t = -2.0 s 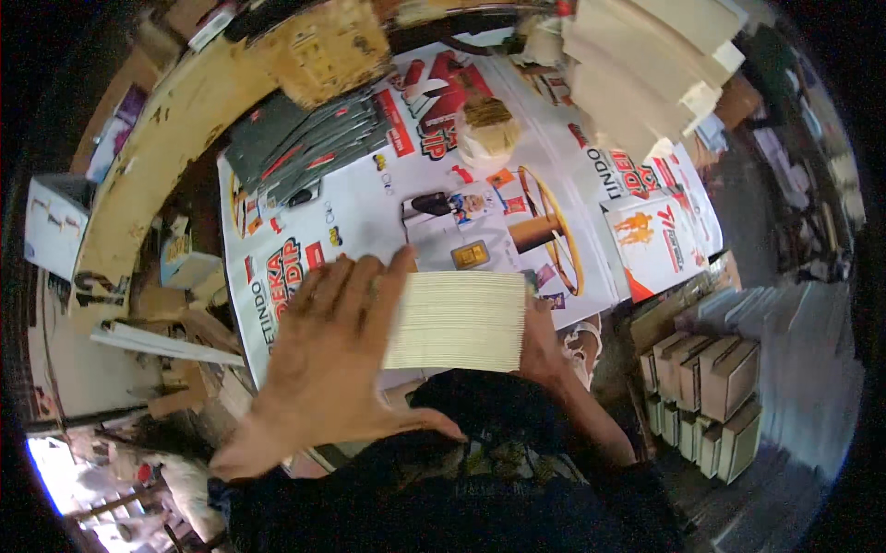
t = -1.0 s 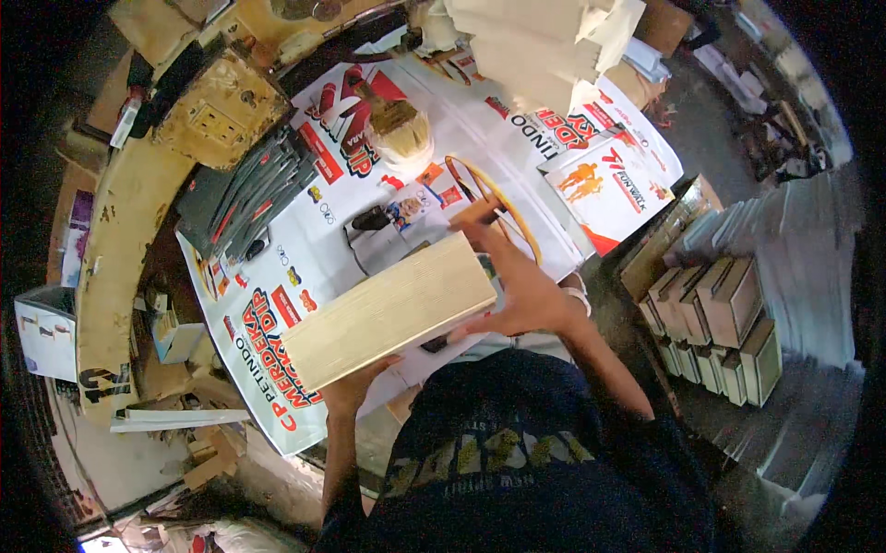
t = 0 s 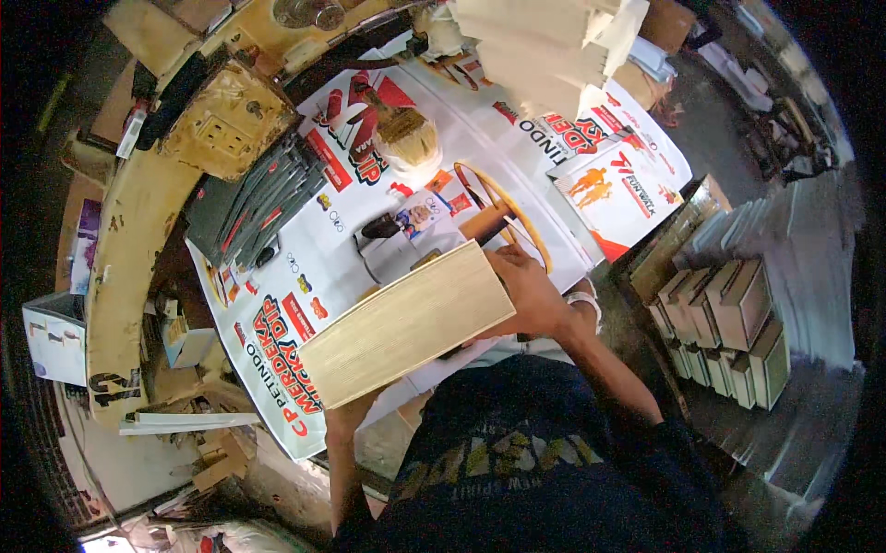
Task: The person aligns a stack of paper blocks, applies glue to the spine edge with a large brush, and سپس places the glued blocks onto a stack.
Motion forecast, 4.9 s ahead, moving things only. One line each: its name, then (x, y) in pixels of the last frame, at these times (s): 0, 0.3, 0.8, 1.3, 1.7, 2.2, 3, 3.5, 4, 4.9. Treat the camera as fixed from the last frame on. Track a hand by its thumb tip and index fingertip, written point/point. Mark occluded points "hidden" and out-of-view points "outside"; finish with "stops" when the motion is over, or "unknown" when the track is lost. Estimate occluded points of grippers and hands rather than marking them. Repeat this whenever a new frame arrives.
stack of cream paper book blocks: (408, 324) (406, 313) (407, 324) (463, 266) (599, 168) (601, 173) (607, 171) (621, 174) (622, 179) (624, 191)
left hand: (390, 383)/(362, 357) (381, 371)/(366, 359) (386, 382)/(360, 360) (425, 349)/(396, 313) (570, 196)/(547, 196) (580, 187)/(560, 204) (585, 191)/(552, 158) (589, 195)/(557, 165) (598, 207)/(565, 178) (608, 220)/(578, 194)
right hand: (473, 337)/(472, 255) (484, 329)/(476, 257) (483, 329)/(472, 259) (546, 290)/(553, 220) (658, 153)/(668, 142) (652, 152)/(656, 153) (663, 155)/(661, 157) (634, 215)/(637, 221) (642, 227)/(639, 222) (673, 222)/(647, 222)

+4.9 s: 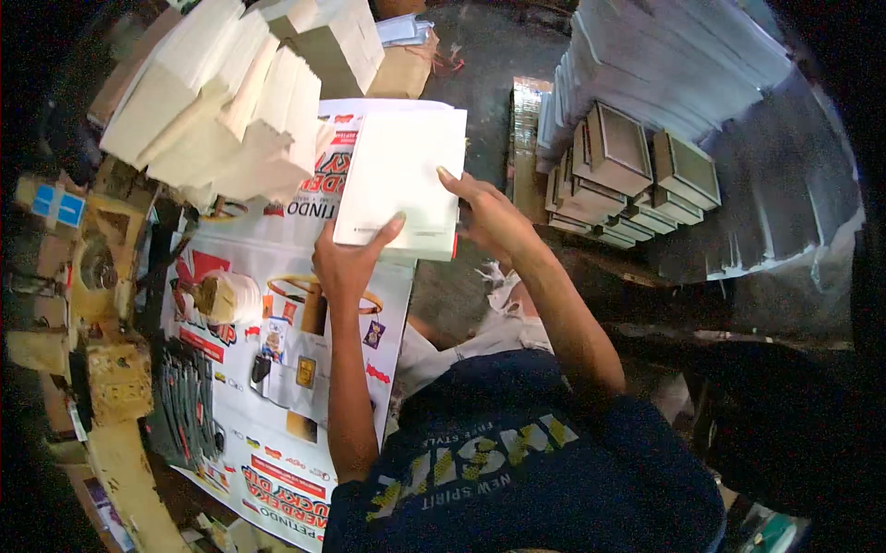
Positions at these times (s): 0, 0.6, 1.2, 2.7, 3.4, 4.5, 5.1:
large glue brush: (201, 293) (201, 293) (201, 293) (210, 282) (228, 237) (234, 276) (382, 202)
plastic cup of white glue: (235, 297) (235, 297) (236, 291) (252, 285) (252, 287) (246, 295) (226, 313)
left hand: (397, 223)/(368, 222) (376, 244)/(333, 229) (267, 282)/(203, 293) (271, 289)/(229, 288) (273, 289)/(228, 289) (271, 294)/(219, 298) (253, 328)/(210, 337)
right hand: (445, 172)/(441, 187) (449, 166)/(461, 169) (290, 255)/(267, 240) (201, 304)/(207, 266) (213, 228)/(231, 214) (247, 279)/(236, 261) (418, 157)/(419, 176)

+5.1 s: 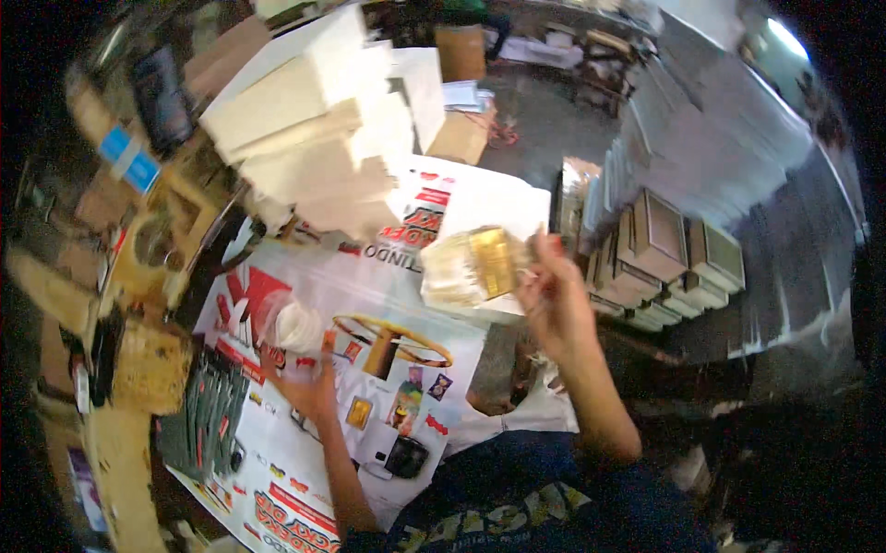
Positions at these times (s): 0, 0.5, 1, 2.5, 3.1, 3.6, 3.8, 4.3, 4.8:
large glue brush: (505, 263) (587, 316) (568, 321) (566, 283) (588, 248) (585, 241) (601, 251) (583, 275) (597, 284)
left hand: (317, 350)/(270, 346) (539, 218)/(550, 191) (531, 224)/(543, 207) stops
right hand: (543, 231)/(540, 247) (610, 312)/(606, 322) (582, 319)/(574, 320) (575, 277)/(570, 279) (598, 239)/(592, 244) (596, 232)/(588, 243) (594, 247)/(594, 246) (578, 271)/(579, 266) (585, 293)/(591, 284)

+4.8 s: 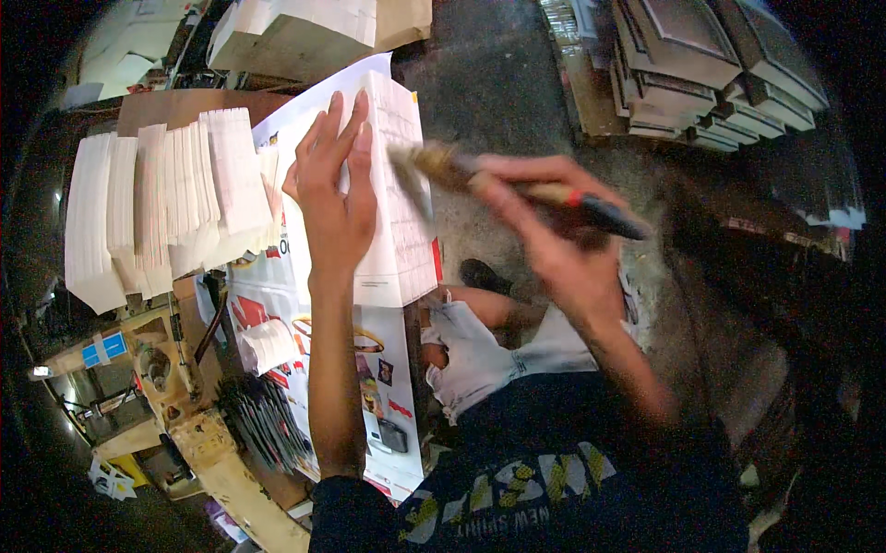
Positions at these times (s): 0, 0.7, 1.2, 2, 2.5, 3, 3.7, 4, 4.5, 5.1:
large glue brush: (505, 182) (519, 329) (525, 291) (481, 289) (481, 310) (493, 211) (511, 80) (463, 37) (510, 103) (539, 92)
right hand: (483, 214)/(491, 191) (509, 343)/(505, 324) (503, 288)/(512, 276) (470, 306)/(473, 285) (490, 342)/(473, 311) (469, 223)/(473, 198) (467, 69)/(472, 60) (426, 29)/(434, 27) (463, 101)/(472, 89) (515, 79)/(521, 80)

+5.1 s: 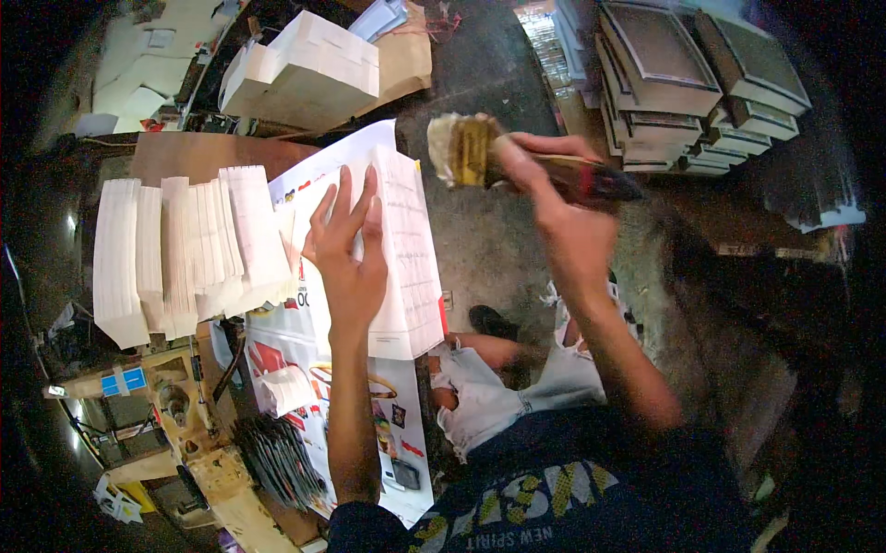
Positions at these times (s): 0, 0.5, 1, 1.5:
large glue brush: (523, 163) (494, 217) (520, 344) (475, 354)
right hand: (501, 154)/(508, 152) (476, 209)/(481, 204) (504, 341)/(506, 334) (487, 380)/(468, 356)

